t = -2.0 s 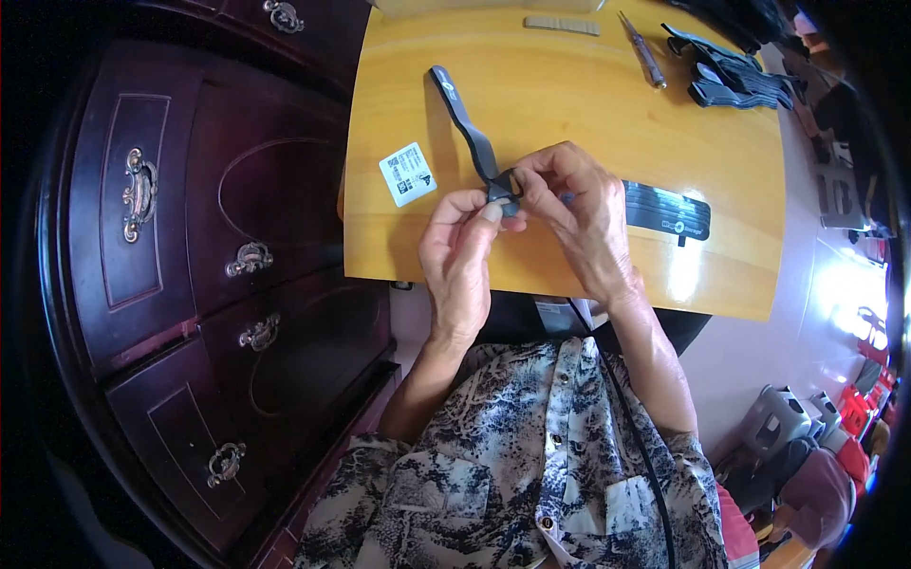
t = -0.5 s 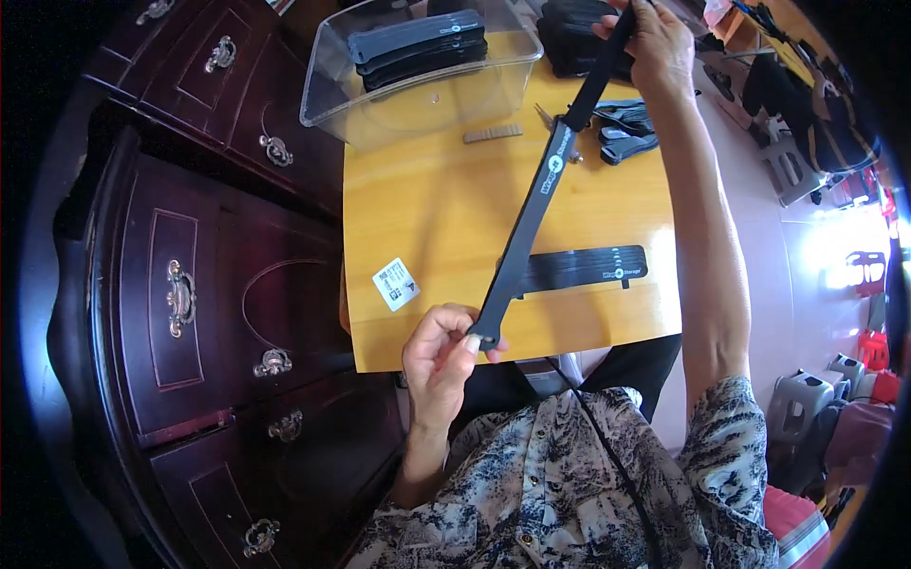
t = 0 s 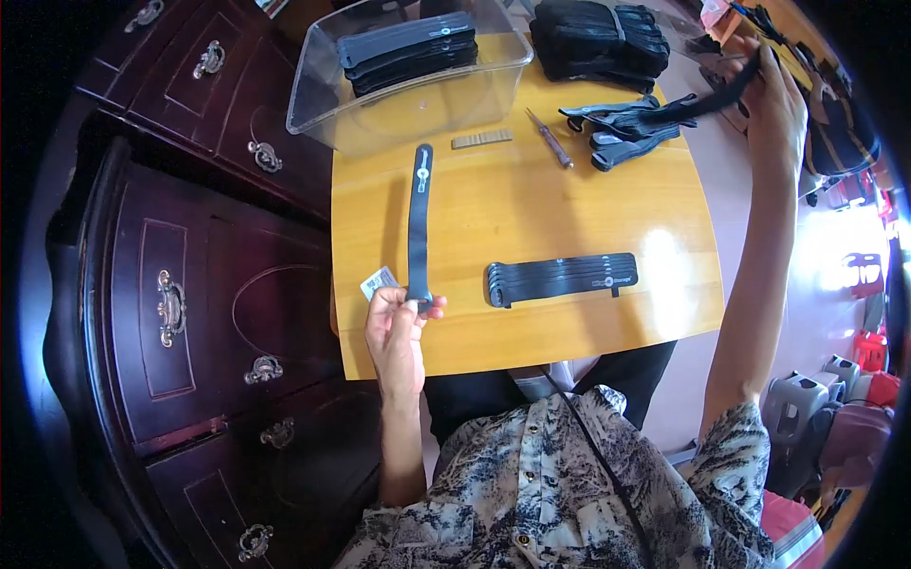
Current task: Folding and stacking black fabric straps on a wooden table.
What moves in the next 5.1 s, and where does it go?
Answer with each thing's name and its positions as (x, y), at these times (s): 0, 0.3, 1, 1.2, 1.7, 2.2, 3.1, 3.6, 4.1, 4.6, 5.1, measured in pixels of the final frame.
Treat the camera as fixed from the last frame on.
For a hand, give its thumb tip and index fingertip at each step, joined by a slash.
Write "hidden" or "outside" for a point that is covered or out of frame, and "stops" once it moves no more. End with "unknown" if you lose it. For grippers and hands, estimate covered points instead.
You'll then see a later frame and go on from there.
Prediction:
bunch of stuck-together black straps: (419, 228) (437, 233) stops
black fabric strap with logo: (707, 102) (724, 237) (543, 307) (522, 317) (480, 337) (513, 327) (564, 319) (563, 303) stops
left hand: (414, 298)/(414, 300) (430, 293)/(429, 295) (430, 307)/(424, 294) (490, 337)/(449, 288) (483, 352)/(452, 324) (461, 322)/(470, 317) (498, 332)/(501, 321) (491, 319)/(490, 308) (492, 323)/(491, 311) (491, 314)/(489, 309) (493, 315)/(489, 312)
right hand: (759, 55)/(752, 48) (775, 153)/(747, 134) (537, 261)/(531, 217) (470, 341)/(457, 284) (495, 369)/(483, 296) (525, 344)/(536, 322) (628, 314)/(627, 314) (637, 292)/(637, 297) (645, 290)/(643, 296) stops

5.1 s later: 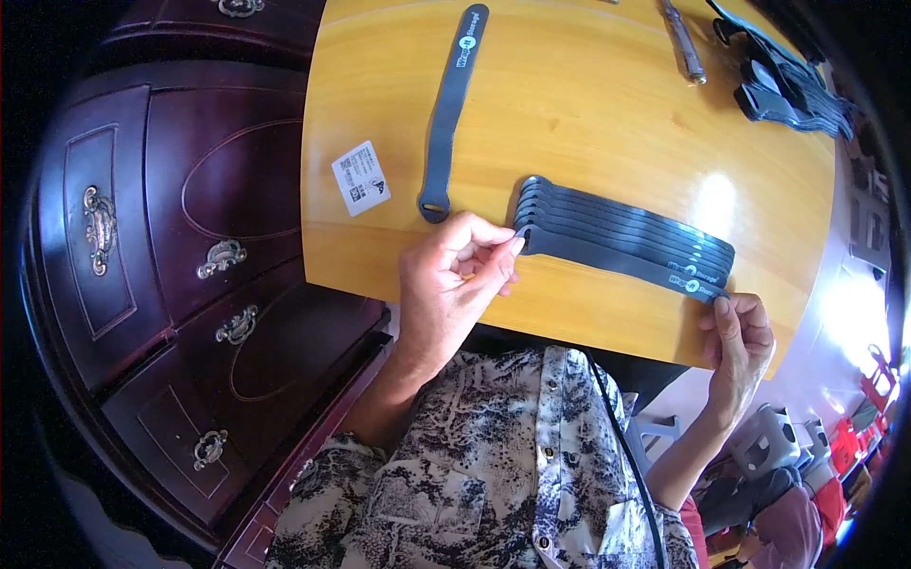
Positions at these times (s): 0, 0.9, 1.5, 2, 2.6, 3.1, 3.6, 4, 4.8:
left hand: (513, 247)/(508, 241) (520, 240)/(512, 242) (506, 238)/(492, 243) (502, 237)/(488, 240) (502, 238)/(490, 239) (505, 237)/(491, 240) (516, 234)/(505, 237) (502, 228)/(490, 228) (586, 248)/(583, 245)
right hand: (724, 297)/(722, 304) (728, 296)/(723, 306) (711, 294)/(710, 301) (712, 288)/(709, 301) (709, 289)/(709, 300) (710, 283)/(716, 294) (717, 280)/(722, 292) (720, 294)/(721, 307) (714, 258)/(706, 282)

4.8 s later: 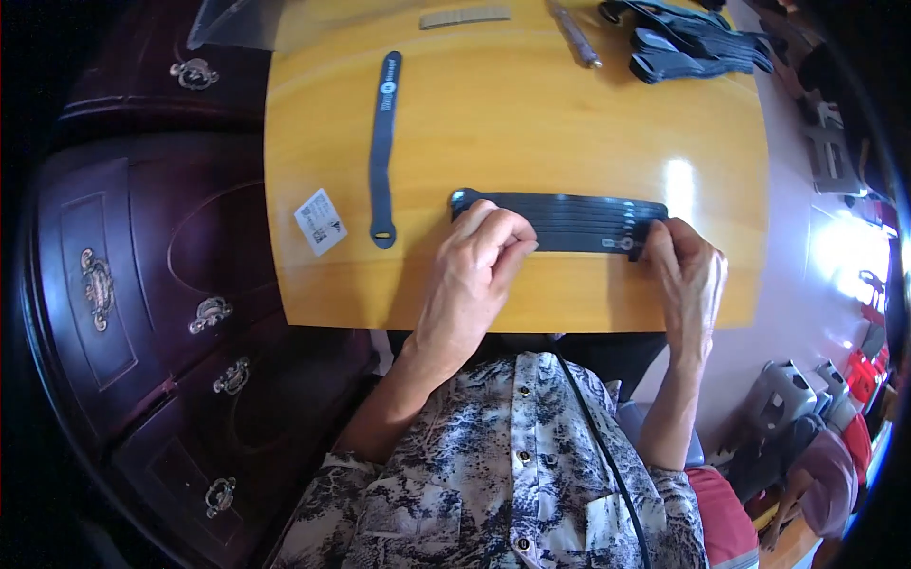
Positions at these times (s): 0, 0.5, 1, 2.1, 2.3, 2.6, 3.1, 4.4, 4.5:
bunch of stuck-together black straps: (380, 148) (380, 148) (380, 148) (410, 193) (423, 191) (424, 193) (417, 191) (416, 180) (418, 178)
left hand: (526, 245)/(521, 242) (427, 247)/(406, 221) (398, 250)/(366, 229) (430, 307)/(412, 286) (439, 306)/(422, 285) (439, 306)/(424, 285) (433, 301)/(416, 284) (397, 289)/(391, 282) (398, 289)/(391, 283)
right hand: (654, 224)/(655, 250) (661, 230)/(665, 261) (512, 267)/(526, 272) (451, 307)/(450, 285) (459, 307)/(459, 288) (459, 307)/(457, 287) (443, 297)/(457, 295) (417, 296)/(431, 287) (421, 293)/(436, 285)

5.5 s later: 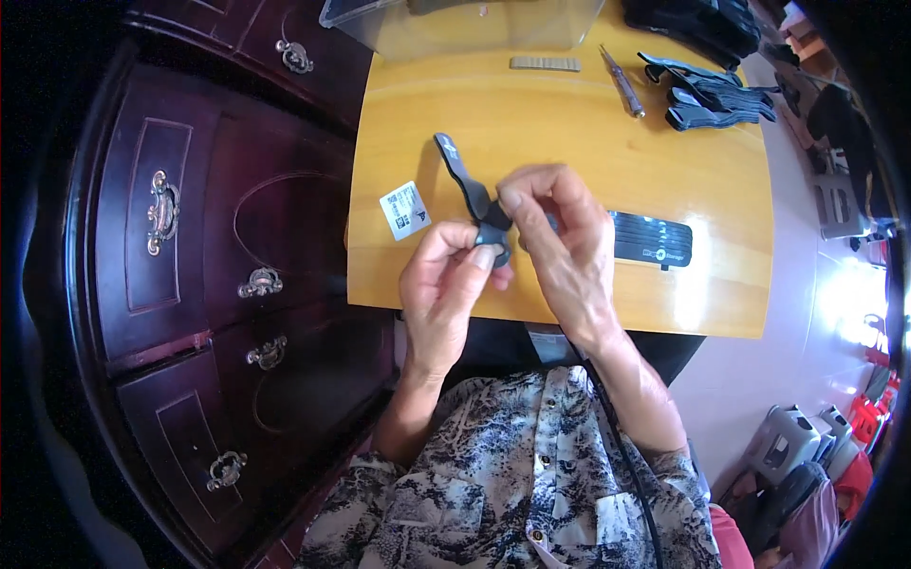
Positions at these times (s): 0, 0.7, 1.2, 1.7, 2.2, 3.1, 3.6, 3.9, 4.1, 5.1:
bunch of stuck-together black straps: (473, 196) (475, 210) (508, 190) (460, 168) (482, 156) stops
black fabric strap with logo: (497, 215) (511, 60) (594, 27) (759, 67) (717, 264) (563, 322) (581, 296) (600, 280) (609, 281) (609, 267)
left hand: (486, 247)/(487, 247) (445, 326)/(447, 327) (447, 308)/(450, 306) (446, 247)/(444, 252) (459, 221)/(458, 223) (551, 317)/(550, 285) (525, 296)/(534, 279) (531, 281)/(534, 269) (532, 278)/(535, 264) (524, 266)/(526, 259)
right hand: (515, 199)/(520, 194) outside outside unknown

